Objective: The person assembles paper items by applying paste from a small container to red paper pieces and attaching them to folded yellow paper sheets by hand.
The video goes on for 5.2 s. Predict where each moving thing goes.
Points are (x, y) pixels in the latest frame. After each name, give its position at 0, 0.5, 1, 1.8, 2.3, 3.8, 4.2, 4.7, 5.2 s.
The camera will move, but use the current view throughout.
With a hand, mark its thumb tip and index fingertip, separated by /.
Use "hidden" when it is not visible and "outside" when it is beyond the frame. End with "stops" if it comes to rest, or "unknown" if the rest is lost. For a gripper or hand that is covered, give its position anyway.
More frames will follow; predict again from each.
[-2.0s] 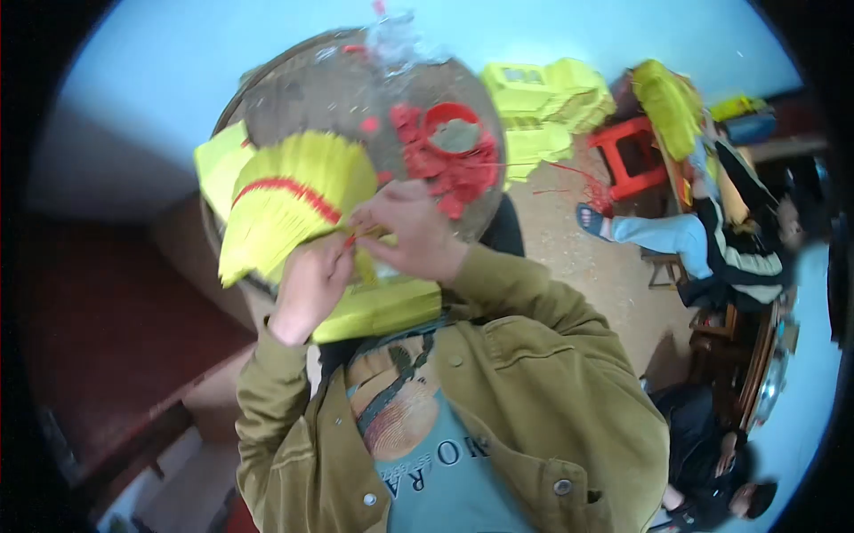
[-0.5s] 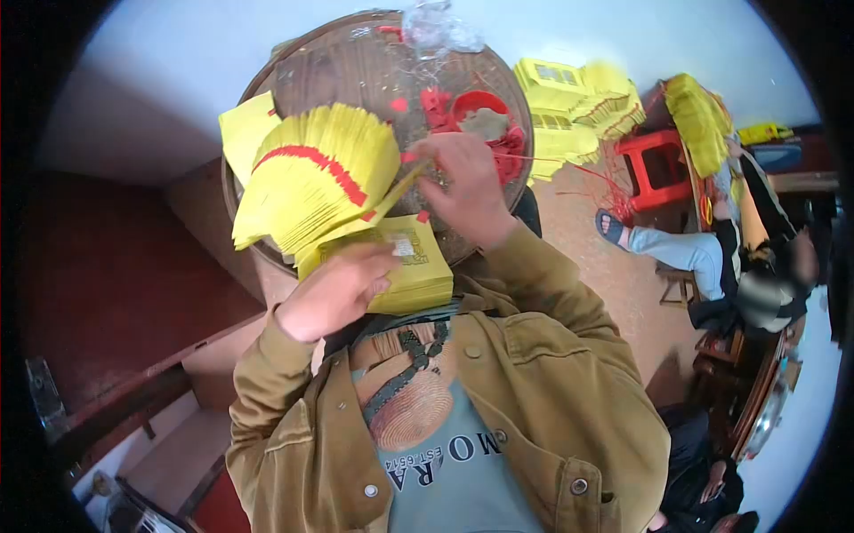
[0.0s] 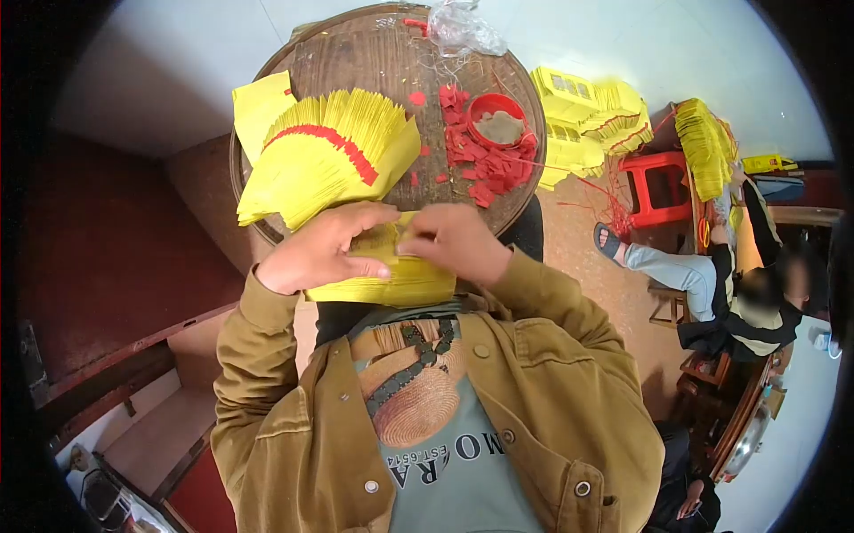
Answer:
yellow paper sheet: (383, 251) (388, 204) (380, 155) (379, 152) (387, 167) (395, 205) (395, 209) (397, 205) (406, 195)
small red paper piece: hidden hidden (419, 148) (421, 149) (381, 199) (389, 211) (385, 214) (384, 211) (383, 207)
left hand: (385, 257)/(398, 216) (372, 213)/(376, 202) (361, 183)/(365, 181) (357, 186)/(360, 178) (371, 199)/(373, 191) (377, 217)/(382, 210) (382, 228)/(381, 221) (385, 212)/(378, 206) (384, 211)/(381, 209)
right hand: (404, 253)/(409, 239) (403, 214)/(394, 191) (460, 174)/(462, 156) (443, 161)/(444, 149) (387, 202)/(385, 198) (405, 213)/(408, 190) (401, 214)/(402, 192) (400, 215)/(404, 194) (424, 199)/(420, 187)

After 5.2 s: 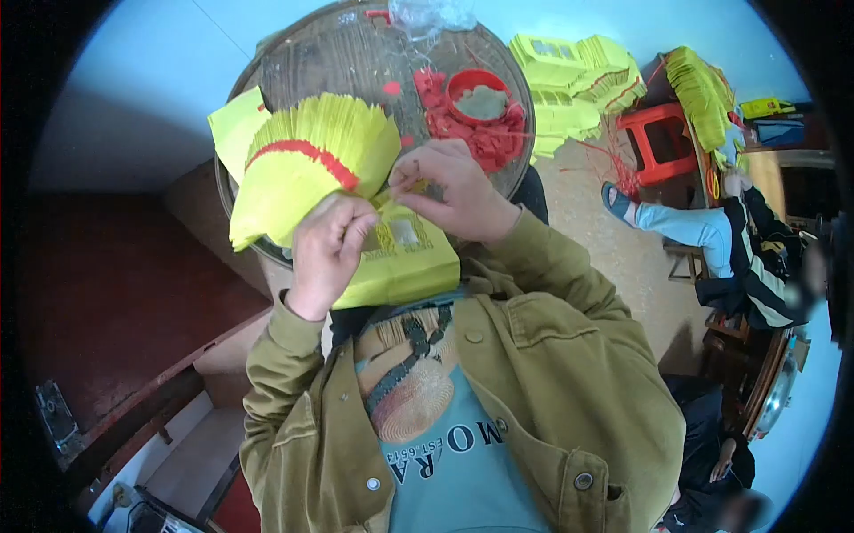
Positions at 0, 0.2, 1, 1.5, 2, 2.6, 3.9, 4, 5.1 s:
yellow paper sheet: (383, 199) (388, 196) (374, 211) (388, 214) (374, 212) (384, 202) (384, 201) (388, 196) (380, 157)
yellow paper sheet: (395, 240) (395, 240) (395, 240) (395, 240) (395, 240) (395, 240) (395, 240) (395, 240) (385, 224)
small red paper piece: (367, 211) (367, 210) (375, 193) (383, 206) (390, 217) (371, 215) (365, 215) hidden hidden
left hand: (368, 216)/(365, 214) (358, 217)/(361, 203) (370, 248)/(363, 222) (354, 241)/(358, 217) (356, 225)/(361, 210) (361, 225)/(368, 210) (361, 213)/(359, 207) (368, 218)/(364, 215) (373, 236)/(374, 212)
right hand: (406, 196)/(400, 185) (413, 182)/(406, 176) (396, 220)/(400, 181) (409, 219)/(413, 198) (403, 215)/(395, 209) (382, 213)/(374, 193) (404, 197)/(399, 176) (412, 191)/(404, 173) (398, 208)/(396, 201)

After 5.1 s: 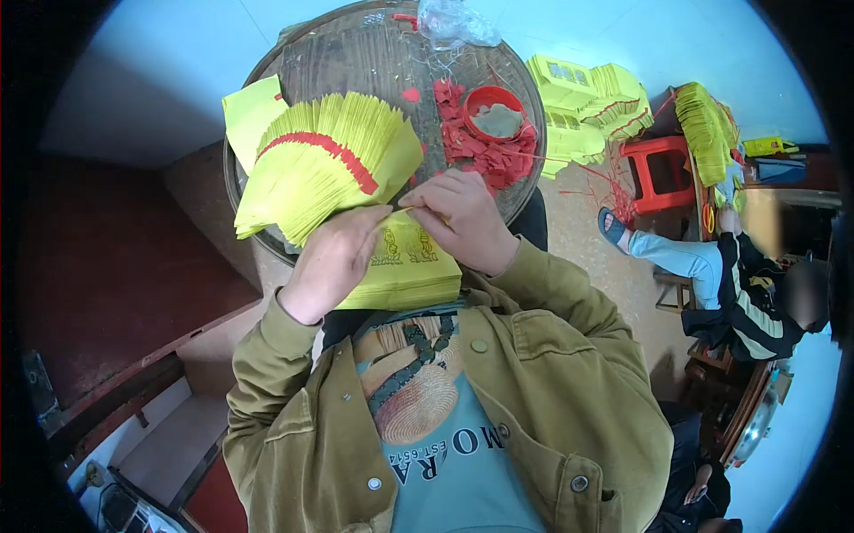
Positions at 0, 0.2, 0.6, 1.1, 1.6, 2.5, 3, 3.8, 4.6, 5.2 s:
yellow paper sheet: (398, 229) (389, 215) (390, 202) (373, 155) (362, 154) (365, 153) (363, 155) (372, 158) (399, 205) (400, 203)
small red paper piece: hidden hidden hidden (413, 147) (413, 147) (413, 147) (413, 147) (425, 168) (386, 209) (381, 201)
left hand: (385, 240)/(388, 216) (371, 219)/(379, 202) (375, 226)/(374, 223) (342, 185)/(346, 182) (334, 184)/(337, 176) (326, 186)/(329, 180) (329, 186)/(332, 179) (344, 189)/(347, 183) (388, 228)/(385, 214) (384, 214)/(374, 204)
right hand: (413, 215)/(411, 208) (411, 226)/(402, 211) (415, 196)/(409, 180) (490, 139)/(494, 128) (437, 160)/(429, 136) (412, 146)/(415, 130) (423, 170)/(427, 144) (437, 174)/(432, 165) (394, 217)/(400, 201) (399, 214)/(395, 187)

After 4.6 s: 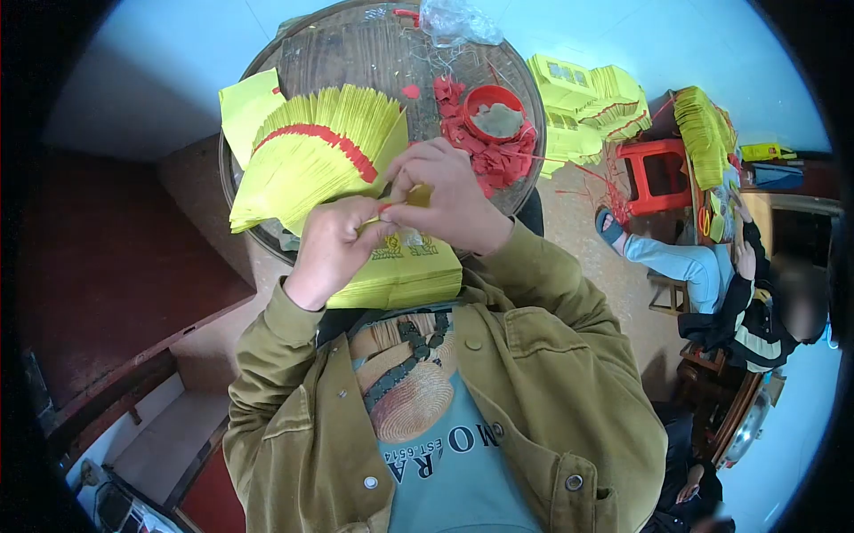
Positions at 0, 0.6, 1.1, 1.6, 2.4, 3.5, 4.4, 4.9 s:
yellow paper sheet: (398, 204) (399, 202) (397, 200) (396, 155) hidden hidden hidden hidden
yellow paper sheet: (396, 253) (396, 253) (396, 253) (387, 250) (391, 219) (393, 162) (408, 199) (404, 206)
small red paper piece: (384, 208) (379, 199) (385, 206) (368, 181) hidden hidden hidden hidden
small red paper piece: hidden hidden hidden hidden hidden (393, 193) (380, 212) (393, 208)
left hand: (386, 227)/(384, 213) (382, 212)/(372, 202) (377, 209)/(380, 196) (375, 244)/(379, 213) (382, 235)/(386, 222) (365, 197)/(364, 187) (385, 222)/(382, 213) (384, 217)/(375, 207)
right hand: (393, 216)/(400, 200) (398, 213)/(394, 186) (418, 196)/(417, 178) (406, 282)/(409, 267) (399, 221)/(387, 201) (404, 194)/(398, 196) (415, 205)/(421, 153) (398, 216)/(395, 186)

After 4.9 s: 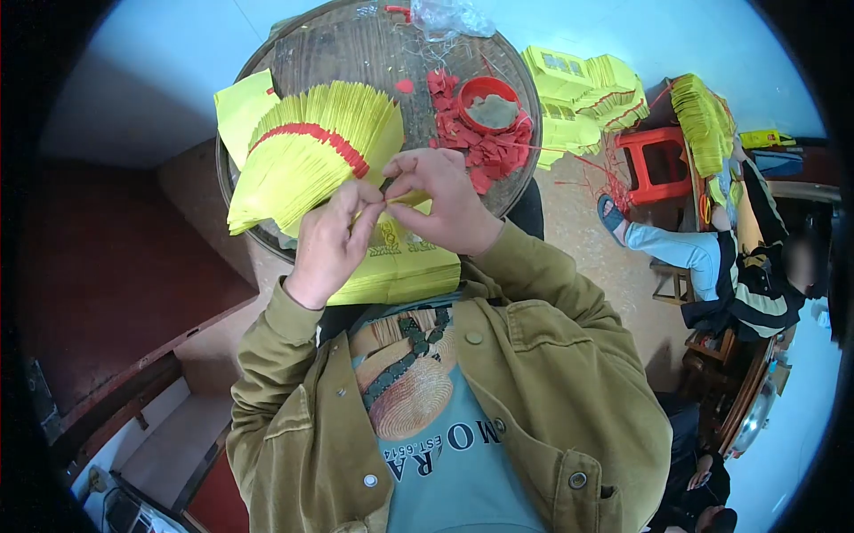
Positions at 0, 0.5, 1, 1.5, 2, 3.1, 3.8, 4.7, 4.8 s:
yellow paper sheet: (399, 199) (401, 196) (398, 160) hidden hidden hidden hidden hidden hidden
yellow paper sheet: (394, 248) (394, 248) (394, 248) (398, 227) (384, 207) (378, 144) (364, 219) (390, 201) (392, 194)
small red paper piece: (388, 201) (378, 191) (367, 182) hidden hidden hidden hidden hidden hidden
small red paper piece: hidden hidden hidden hidden hidden (440, 131) hidden (384, 196) (384, 198)
left hand: (379, 210)/(369, 200) (373, 205)/(375, 202) (381, 242)/(389, 217) (390, 252)/(390, 206) (369, 220)/(374, 214) (358, 188)/(359, 182) (376, 226)/(380, 212) (381, 204)/(373, 200) (378, 206)/(375, 200)
right hand: (393, 209)/(389, 179) (421, 192)/(413, 170) (410, 235)/(417, 216) (406, 209)/(408, 199) (388, 209)/(377, 192) (444, 145)/(437, 131) (383, 210)/(373, 206) (398, 208)/(392, 176) (403, 205)/(399, 178)

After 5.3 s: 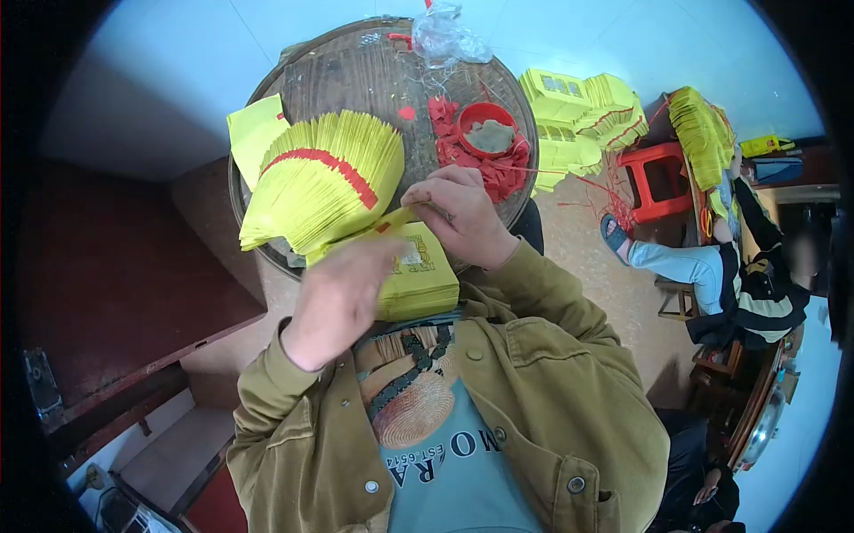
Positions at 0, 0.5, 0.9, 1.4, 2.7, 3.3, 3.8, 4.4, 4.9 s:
yellow paper sheet: (380, 228) (387, 182) hidden hidden hidden hidden hidden hidden hidden
yellow paper sheet: (407, 260) (388, 265) (391, 243) (392, 212) (355, 167) (351, 166) (381, 179) (402, 210) (395, 214)
small red paper piece: (383, 227) (369, 201) hidden hidden hidden hidden hidden hidden hidden
small red paper piece: hidden hidden hidden hidden hidden (405, 172) (426, 180) (377, 229) (382, 215)
left hand: (380, 271)/(395, 248) (392, 285)/(399, 240) (379, 240)/(382, 217) (374, 237)/(378, 226) (322, 202)/(325, 197) (324, 204)/(324, 195) (361, 210)/(362, 201) (382, 236)/(378, 225) (377, 226)/(368, 220)
right hand: (417, 213)/(410, 204) (407, 280)/(413, 269) (408, 236)/(406, 227) (410, 211)/(404, 189) (412, 151)/(398, 124) (415, 183)/(410, 170) (430, 180)/(427, 177) (392, 219)/(397, 199) (391, 225)/(390, 198)

